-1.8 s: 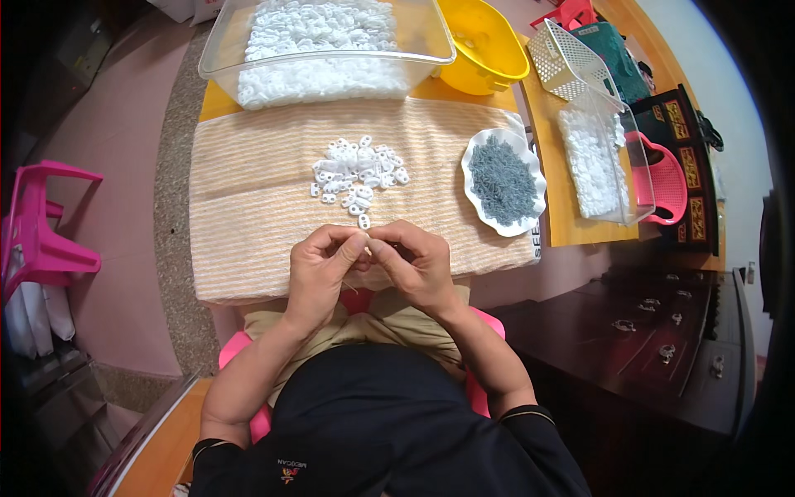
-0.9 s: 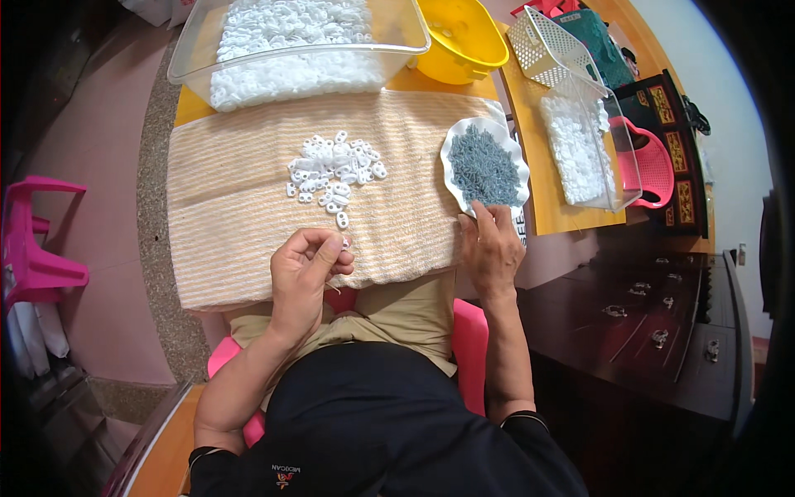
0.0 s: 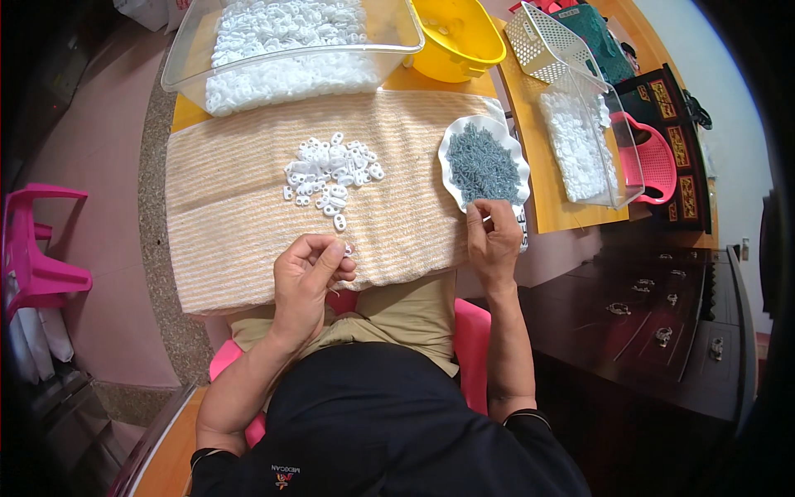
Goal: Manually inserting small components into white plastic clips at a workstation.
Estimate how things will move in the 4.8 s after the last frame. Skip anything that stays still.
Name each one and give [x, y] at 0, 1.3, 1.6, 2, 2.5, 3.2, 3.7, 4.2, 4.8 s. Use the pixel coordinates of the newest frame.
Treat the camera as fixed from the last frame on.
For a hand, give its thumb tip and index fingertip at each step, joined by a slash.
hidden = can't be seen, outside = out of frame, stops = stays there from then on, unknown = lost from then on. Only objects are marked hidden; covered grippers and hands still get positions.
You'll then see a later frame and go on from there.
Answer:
small white plastic clip insert: [348, 251] hidden hidden [354, 245] [353, 246] [348, 248] [332, 235] [318, 225] [327, 228]
left hand: [337, 245]/[340, 246] [350, 251]/[351, 244] [349, 251]/[350, 245] [347, 250]/[352, 239] [349, 250]/[353, 239] [348, 253]/[350, 242] [331, 243]/[331, 229] [314, 232]/[313, 218] [321, 237]/[320, 222]
right hand: [473, 208]/[476, 206] [363, 247]/[358, 247] [364, 249]/[358, 249] [366, 243]/[361, 244] [365, 245]/[360, 246] [358, 246]/[351, 247] [365, 230]/[363, 223] [344, 232]/[344, 223] [349, 242]/[341, 227]

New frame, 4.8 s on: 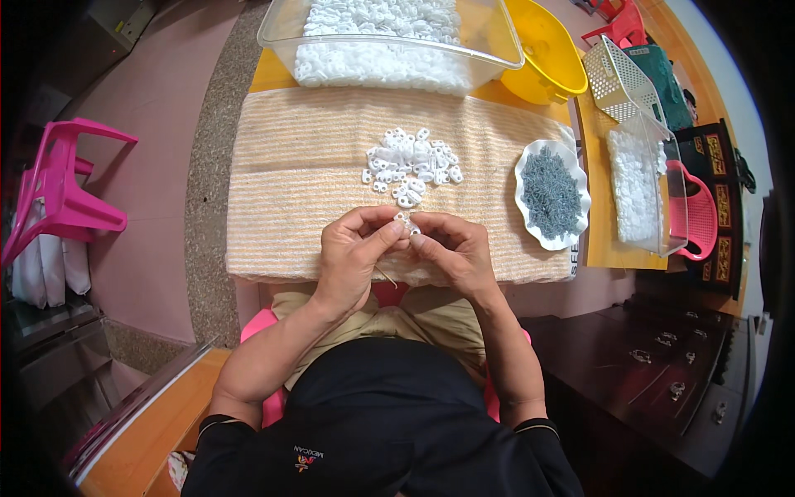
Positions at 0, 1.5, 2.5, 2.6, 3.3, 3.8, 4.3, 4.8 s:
small white plastic clip insert: [401, 219] [412, 233] [416, 235] [417, 235] [419, 238] [422, 245] [424, 254] [427, 246]
white oval two-hole clip shell: [414, 230] [429, 227] [427, 233] [426, 233] [428, 238] [430, 245] [430, 254] [434, 248]
left hand: [394, 226]/[395, 211] [405, 236]/[409, 225] [410, 239]/[413, 229] [409, 239]/[413, 230] [413, 241]/[416, 232] [415, 247]/[415, 239] [418, 254]/[417, 245] [419, 251]/[416, 248]
right hand: [418, 237]/[412, 220] [429, 238]/[428, 217] [429, 245]/[425, 224] [429, 246]/[424, 224] [431, 251]/[427, 225] [431, 261]/[431, 233] [429, 271]/[427, 241] [431, 265]/[435, 238]

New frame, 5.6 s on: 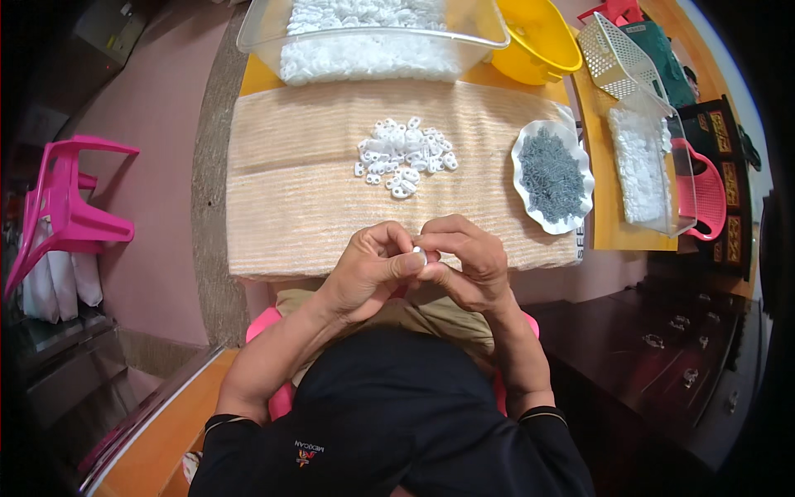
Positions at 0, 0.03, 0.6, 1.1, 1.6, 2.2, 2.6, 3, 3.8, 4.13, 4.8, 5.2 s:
white oval two-hole clip shell: [417, 251] [417, 250] [521, 116] hidden hidden hidden hidden hidden hidden hidden hidden hidden
small white plastic clip insert: hidden hidden hidden hidden hidden hidden hidden hidden [417, 182] [414, 226] [418, 244] [419, 245]
left hand: [417, 257]/[409, 253] [417, 257]/[409, 253] [436, 265]/[446, 257] outside unknown
right hand: [417, 269]/[420, 242] [417, 269]/[419, 243] [523, 117]/[524, 116] [487, 116]/[489, 102] [456, 164]/[460, 152] [431, 128]/[430, 120] [404, 125]/[406, 120] [399, 130]/[403, 125] [424, 190]/[418, 181] [425, 224]/[415, 215] [512, 220]/[522, 209] [523, 218]/[531, 210]

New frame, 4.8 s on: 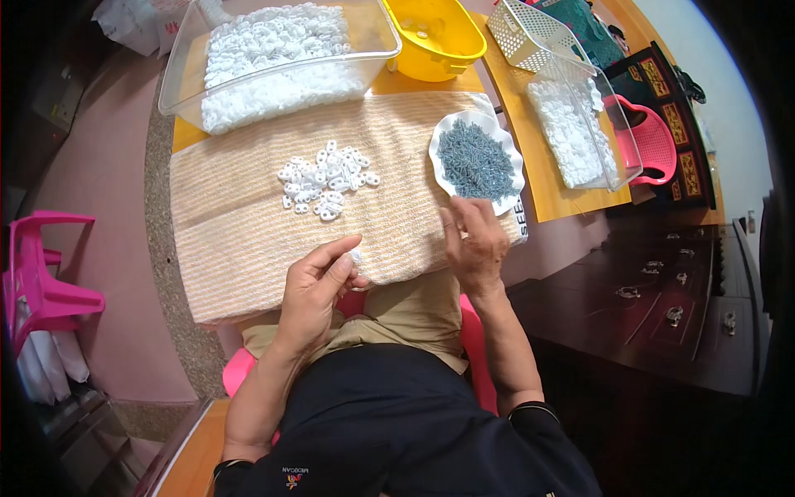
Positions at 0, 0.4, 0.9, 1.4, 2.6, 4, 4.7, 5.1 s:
small white plastic clip insert: [355, 257] [356, 258] [360, 259] [360, 260] [361, 251] [358, 254] [339, 251] [169, 225]
left hand: [350, 260]/[358, 242] [349, 259]/[361, 248] [352, 261]/[363, 250] [353, 260]/[364, 244] [355, 258]/[360, 244] [356, 259]/[360, 248] [327, 256]/[335, 241] [162, 236]/[156, 211]
right hand: [445, 215]/[452, 202] [457, 210]/[464, 200] [470, 204]/[472, 199] [480, 198]/[481, 196] [374, 246]/[365, 245] [370, 254]/[366, 253] [433, 245]/[426, 227] [471, 174]/[463, 156]

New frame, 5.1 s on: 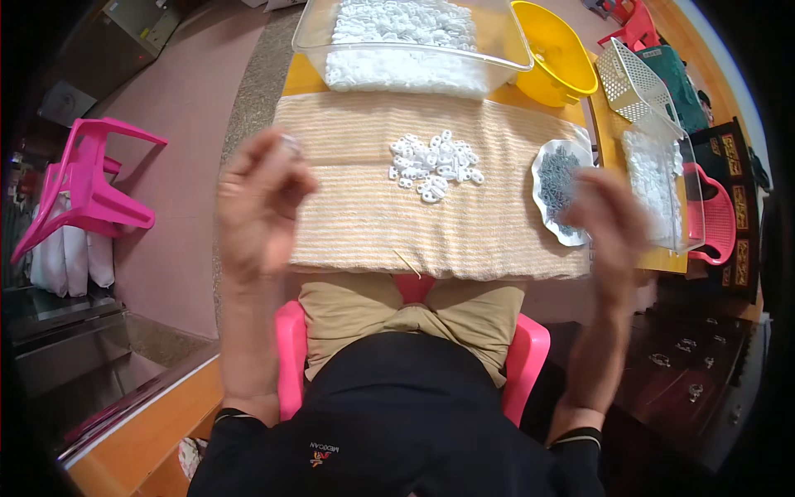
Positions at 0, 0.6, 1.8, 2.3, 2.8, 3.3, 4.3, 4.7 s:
small white plastic clip insert: [291, 145] [394, 202] [440, 207] [438, 207] [437, 205] [437, 210] [439, 213] [442, 214]
white oval two-hole clip shell: hidden [437, 192] [449, 210] [449, 207] [445, 212] [454, 210] stops
left hand: [279, 154]/[280, 127] [387, 204]/[391, 193] [430, 207]/[435, 198] [430, 207]/[436, 200] [429, 207]/[434, 198] [431, 212]/[435, 203] [433, 212]/[439, 207] [435, 214]/[442, 208]
right hand: [584, 198]/[582, 180] [444, 205]/[446, 197] [455, 220]/[447, 200] [454, 217]/[446, 196] [451, 221]/[443, 200] stops

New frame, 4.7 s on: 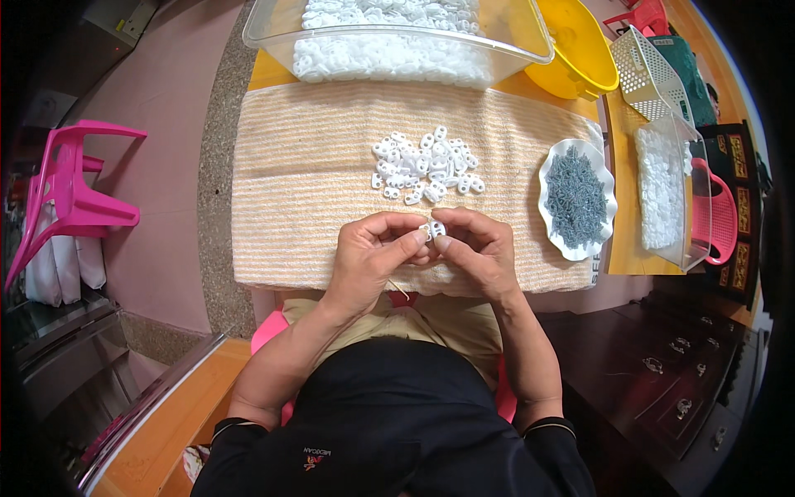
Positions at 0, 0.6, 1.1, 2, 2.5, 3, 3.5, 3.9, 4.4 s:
white oval two-hole clip shell: [437, 230] [436, 233] [437, 239] [435, 254] hidden hidden hidden hidden hidden
left hand: [417, 232]/[426, 223] [421, 238]/[427, 224] [422, 241]/[424, 229] [428, 257]/[419, 254] [440, 263]/[441, 257] [430, 253]/[430, 246] [412, 237]/[414, 229] [395, 223]/[390, 203] [399, 232]/[407, 223]
right hand: [442, 240]/[434, 214] [441, 245]/[432, 216] [441, 253]/[432, 222] [438, 268]/[436, 249] [609, 79]/[609, 72] [479, 195]/[480, 183] [423, 214]/[422, 200] [419, 213]/[420, 202] [441, 258]/[447, 243]

